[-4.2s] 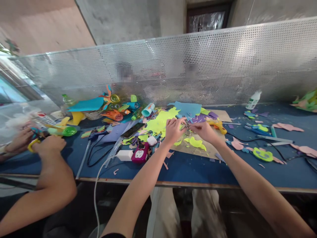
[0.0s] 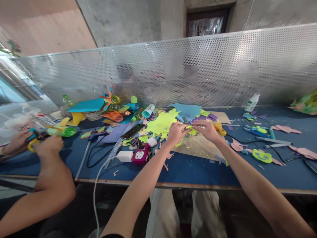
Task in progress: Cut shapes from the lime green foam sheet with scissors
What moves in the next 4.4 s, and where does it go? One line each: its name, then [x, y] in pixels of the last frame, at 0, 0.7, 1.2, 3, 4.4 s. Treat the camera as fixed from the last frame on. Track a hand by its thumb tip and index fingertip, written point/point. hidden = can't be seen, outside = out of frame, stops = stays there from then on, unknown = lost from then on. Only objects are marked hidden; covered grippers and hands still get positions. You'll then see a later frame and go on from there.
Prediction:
lime green foam cutout: [192, 129] [189, 124] [190, 123] [201, 116] [191, 125]
left hand: [191, 129]/[189, 128] [187, 125]/[186, 124] [189, 126]/[187, 125] [184, 122]/[183, 126] [189, 127]/[181, 132]
right hand: [194, 127]/[192, 125] [210, 115]/[206, 119] [195, 126]/[195, 126] [205, 117]/[204, 120] [195, 126]/[197, 129]

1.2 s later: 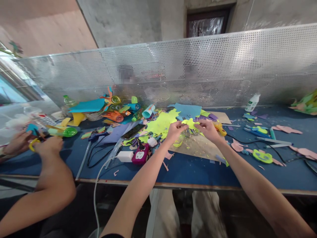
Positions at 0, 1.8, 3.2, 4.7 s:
lime green foam cutout: [190, 123] [201, 116] [191, 125] [175, 120]
left hand: [189, 127]/[187, 125] [184, 122]/[183, 126] [189, 127]/[181, 132] [182, 121]/[181, 125]
right hand: [195, 126]/[195, 126] [205, 117]/[204, 120] [195, 126]/[197, 129] [193, 130]/[194, 128]

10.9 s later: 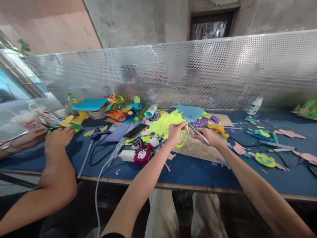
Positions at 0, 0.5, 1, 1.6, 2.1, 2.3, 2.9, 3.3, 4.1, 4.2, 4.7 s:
lime green foam cutout: [176, 119] [176, 119] [177, 120] [177, 119] [177, 119] [176, 120] [178, 121] [177, 121] [179, 122] [181, 123] [186, 126]
silver metal scissors: [196, 133] [197, 133] [198, 133] [198, 133] [197, 132] [197, 133] [199, 133] [198, 133] [203, 124] [204, 122] [207, 121]
left hand: [186, 123]/[185, 124] [185, 123]/[186, 127] [187, 125]/[187, 127] [186, 125]/[187, 128] [185, 124]/[186, 127] [185, 124]/[187, 127] [188, 126]/[188, 130] [187, 126]/[188, 130] [187, 124]/[188, 126] [190, 125]/[190, 127] [194, 130]/[193, 131]
right hand: [191, 137]/[200, 138] [196, 135]/[197, 139] [197, 135]/[198, 139] [197, 134]/[200, 139] [195, 136]/[201, 139] [195, 135]/[201, 138] [200, 136]/[198, 138] [199, 136]/[200, 139] [197, 128]/[200, 128] [196, 127]/[200, 127] [195, 127]/[201, 126]

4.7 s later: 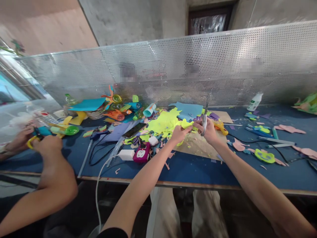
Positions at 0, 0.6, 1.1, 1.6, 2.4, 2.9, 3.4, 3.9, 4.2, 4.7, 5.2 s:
lime green foam cutout: [185, 124] [181, 120] [182, 121] [183, 120] [188, 130] [182, 127] [182, 130] [184, 131] [183, 132] [183, 129] [185, 124]
silver metal scissors: [206, 118] [209, 116] [202, 119] [198, 120] [203, 119] [197, 131] [198, 131] [198, 132] [197, 131] [197, 132] [201, 121]
left hand: [193, 128]/[192, 129] [187, 122]/[184, 128] [188, 123]/[183, 128] [185, 120]/[181, 125] [192, 125]/[191, 127] [183, 120]/[182, 126] [186, 123]/[184, 128] [186, 122]/[185, 128] [187, 122]/[185, 128] [183, 120]/[183, 121] [178, 119]/[177, 120]
right hand: [194, 125]/[200, 123] [201, 118]/[204, 123] [194, 124]/[198, 125] [191, 127]/[196, 127] [194, 124]/[196, 121] [192, 132]/[198, 135] [193, 132]/[198, 135] [193, 133]/[196, 135] [190, 133]/[200, 135] [191, 132]/[197, 134] [196, 123]/[198, 127]

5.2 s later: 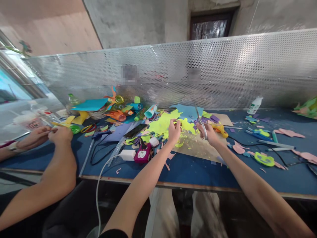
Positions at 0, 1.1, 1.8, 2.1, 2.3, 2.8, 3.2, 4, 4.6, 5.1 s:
lime green foam cutout: [186, 126] [186, 123] [179, 116] [178, 118] [178, 117] [184, 119] [189, 128] [180, 131] [182, 132] [183, 128]
silver metal scissors: [202, 124] [206, 120] [202, 123] [195, 125] [195, 124] [196, 123] [203, 121] [196, 132] [196, 135] [195, 133]
left hand: [179, 121]/[178, 122] [189, 124]/[188, 132] [180, 118]/[180, 124] [180, 121]/[182, 120] [174, 120]/[182, 119] [185, 121]/[182, 117] [192, 129]/[189, 127] [180, 121]/[179, 125] [182, 121]/[179, 123] [186, 123]/[182, 126]
right hand: [197, 125]/[198, 129] [197, 125]/[200, 123] [195, 126]/[197, 127] [191, 131]/[193, 130] [192, 131]/[194, 130] [195, 128]/[195, 128] [195, 127]/[197, 124] [192, 134]/[195, 135] [189, 136]/[193, 137] [189, 135]/[191, 136]

